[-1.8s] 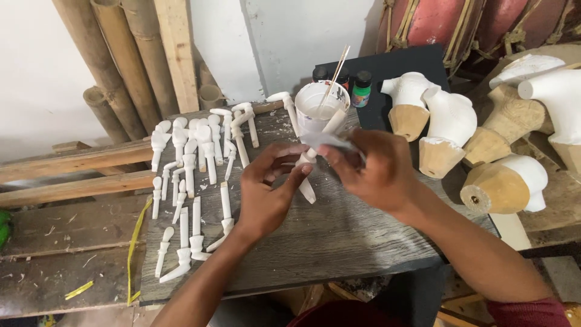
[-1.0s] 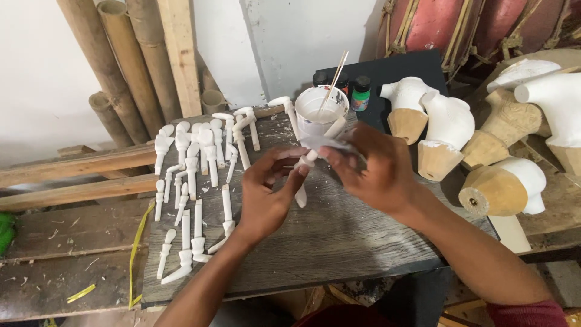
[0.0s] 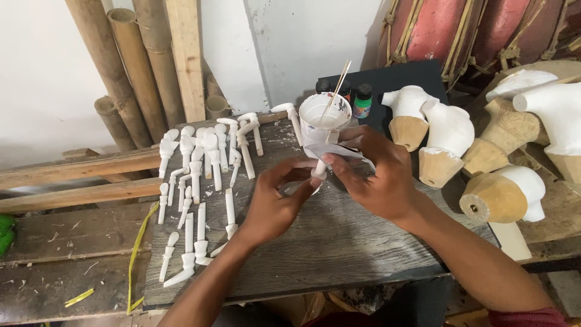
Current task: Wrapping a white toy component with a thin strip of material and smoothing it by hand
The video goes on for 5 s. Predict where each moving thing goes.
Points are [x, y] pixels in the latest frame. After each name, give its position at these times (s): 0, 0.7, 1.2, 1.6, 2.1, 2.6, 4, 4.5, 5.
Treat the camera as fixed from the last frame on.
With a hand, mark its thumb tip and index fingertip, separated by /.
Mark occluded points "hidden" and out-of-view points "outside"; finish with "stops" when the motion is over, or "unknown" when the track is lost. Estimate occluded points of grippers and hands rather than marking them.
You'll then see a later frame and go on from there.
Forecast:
gray piece of sandpaper: [337, 152] [336, 146] [346, 140] [330, 150] [341, 141] [352, 138] [339, 147] stops
right hand: [331, 150]/[345, 155] [327, 153]/[351, 158] [337, 143]/[364, 158] [325, 152]/[354, 167] [329, 148]/[351, 163] [332, 140]/[363, 156] [328, 150]/[352, 160] [326, 153]/[347, 159] [330, 150]/[356, 163]

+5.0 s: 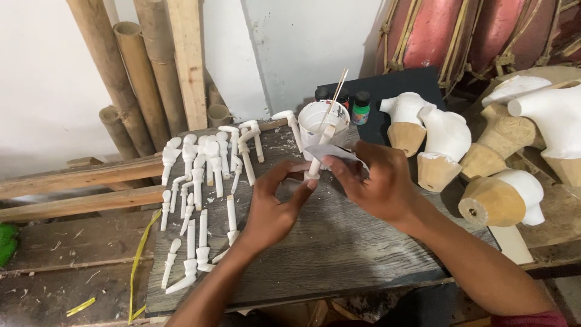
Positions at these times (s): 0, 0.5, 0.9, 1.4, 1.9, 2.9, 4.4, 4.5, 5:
gray piece of sandpaper: [333, 153] [334, 153] [331, 157] [339, 152] [338, 154] [341, 156] [330, 158] [342, 151] [343, 146]
right hand: [328, 157]/[354, 169] [324, 159]/[349, 172] [326, 159]/[350, 175] [327, 153]/[351, 169] [328, 156]/[351, 168] [329, 155]/[343, 159] [323, 160]/[350, 172] [324, 159]/[350, 167] [324, 156]/[349, 164]

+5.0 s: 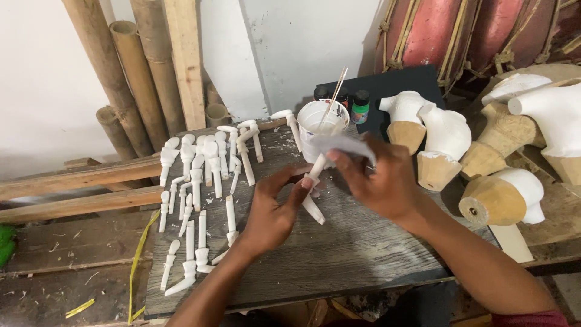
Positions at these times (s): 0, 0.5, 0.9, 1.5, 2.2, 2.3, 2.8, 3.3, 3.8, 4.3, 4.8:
gray piece of sandpaper: [344, 145] [336, 157] [338, 151] [341, 151] [345, 151] [336, 157] [345, 151] [338, 157] [330, 158] [335, 153] [342, 152]
right hand: [325, 156]/[350, 163] [327, 162]/[345, 168] [327, 161]/[348, 172] [335, 157]/[355, 165] [334, 155]/[355, 165] [322, 164]/[349, 177] [337, 155]/[357, 164] [331, 160]/[347, 169] [328, 161]/[346, 173] [329, 161]/[349, 177] [333, 155]/[361, 169]

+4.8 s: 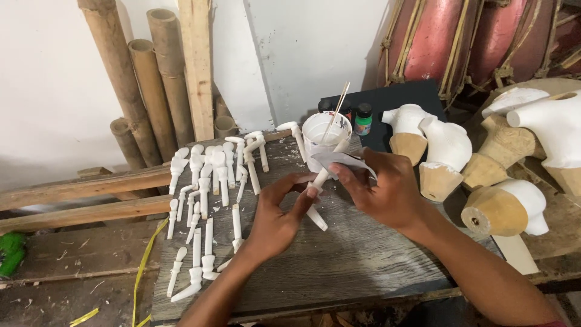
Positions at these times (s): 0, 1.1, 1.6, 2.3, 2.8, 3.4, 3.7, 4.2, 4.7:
gray piece of sandpaper: [342, 161] [349, 153] [354, 152] [360, 144] [339, 159] [357, 146] [348, 156] [353, 146] [332, 170]
right hand: [334, 163]/[361, 177] [335, 157]/[364, 172] [332, 156]/[357, 167] [339, 149]/[366, 158] [325, 164]/[349, 174] [337, 150]/[361, 166] [330, 163]/[352, 173] [330, 166]/[353, 176] [319, 179]/[345, 184]

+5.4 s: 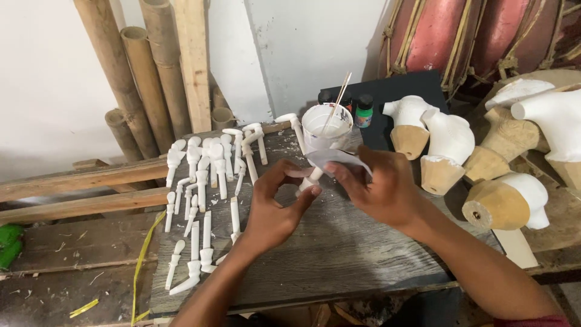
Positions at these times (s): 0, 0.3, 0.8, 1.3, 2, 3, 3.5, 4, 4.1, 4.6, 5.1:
gray piece of sandpaper: [339, 158] [342, 154] [336, 158] [358, 141] [360, 139] [336, 162] [352, 144] [324, 170] [332, 167] [338, 156] [346, 153]
right hand: [332, 164]/[356, 173] [334, 160]/[361, 169] [329, 164]/[356, 171] [341, 144]/[368, 159] [337, 144]/[361, 154] [319, 173]/[345, 183] [337, 154]/[365, 150] [322, 179]/[349, 187] [323, 174]/[352, 185] [324, 168]/[348, 183] [334, 162]/[347, 168]

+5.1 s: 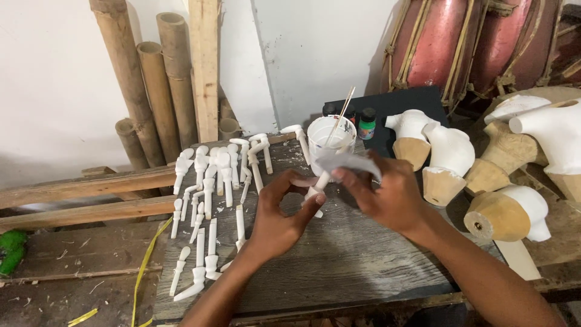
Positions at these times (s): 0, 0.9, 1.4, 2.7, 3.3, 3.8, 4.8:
gray piece of sandpaper: [349, 162] [340, 169] [355, 158] [330, 178] [350, 157] [339, 171] [345, 167]
right hand: [337, 170]/[350, 176] [328, 178]/[351, 185] [336, 166]/[353, 177] [322, 184]/[351, 194] [329, 167]/[354, 175] [324, 181]/[351, 192] [337, 174]/[357, 188]

